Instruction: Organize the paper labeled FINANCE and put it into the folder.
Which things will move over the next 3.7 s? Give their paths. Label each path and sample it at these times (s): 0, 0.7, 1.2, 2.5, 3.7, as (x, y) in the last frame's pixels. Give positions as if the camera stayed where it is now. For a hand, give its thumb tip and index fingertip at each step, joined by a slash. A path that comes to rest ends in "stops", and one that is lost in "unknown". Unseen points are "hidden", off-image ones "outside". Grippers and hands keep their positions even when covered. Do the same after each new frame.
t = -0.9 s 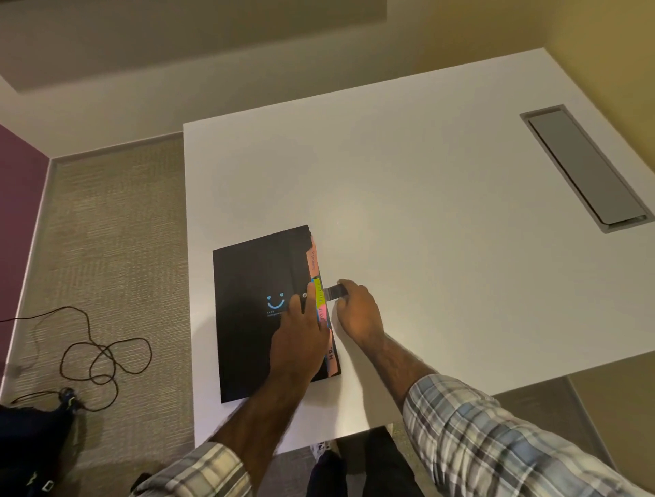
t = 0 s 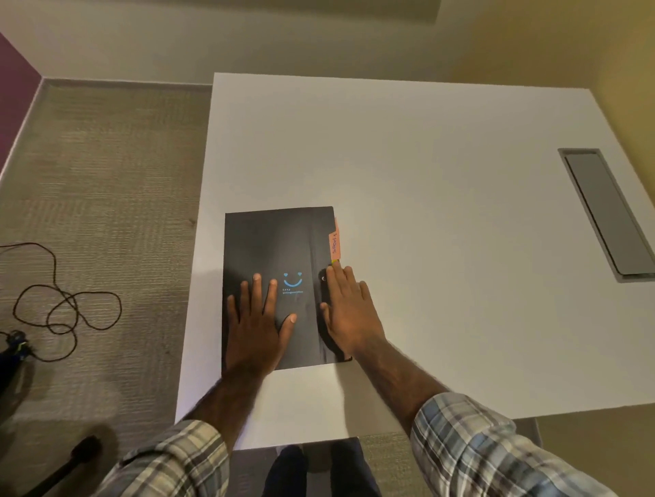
black folder with blue smiley face: (285, 289) (285, 289) (285, 289) (332, 276) (464, 215)
left hand: (292, 317)/(270, 286) (294, 315)/(270, 284) (292, 316)/(269, 284) (280, 277)/(273, 275) (428, 217)/(419, 216)
right hand: (324, 300)/(331, 267) (318, 304)/(326, 273) (316, 303)/(325, 276) (390, 272)/(389, 270) (502, 221)/(498, 211)

